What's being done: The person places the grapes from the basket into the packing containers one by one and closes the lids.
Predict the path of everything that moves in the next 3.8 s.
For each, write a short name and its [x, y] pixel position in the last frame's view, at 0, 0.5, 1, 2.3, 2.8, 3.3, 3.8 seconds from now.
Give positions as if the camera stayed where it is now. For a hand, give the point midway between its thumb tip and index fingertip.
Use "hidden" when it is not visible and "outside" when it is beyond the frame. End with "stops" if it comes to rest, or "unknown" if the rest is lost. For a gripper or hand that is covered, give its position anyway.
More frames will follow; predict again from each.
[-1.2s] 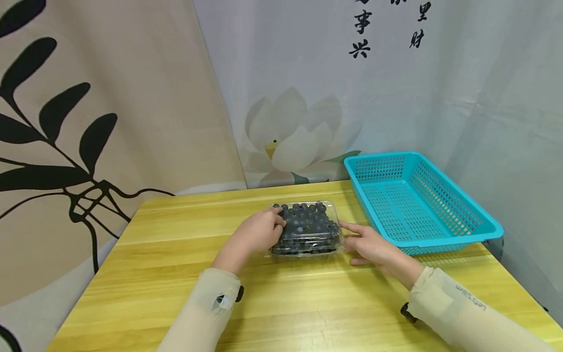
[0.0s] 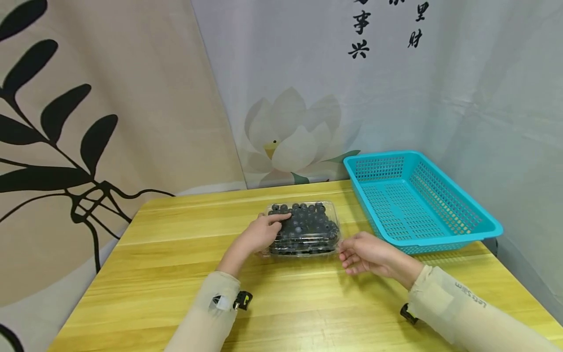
clear plastic clamshell of dark grapes: [304, 230] [304, 230] [302, 229] [300, 228] [300, 225] [299, 222] [298, 220]
left hand: [280, 217] [277, 217] [253, 233] [263, 253] [263, 251] [262, 247] [261, 245]
right hand: [331, 251] [332, 251] [332, 250] [331, 247] [331, 246] [329, 245] [327, 240]

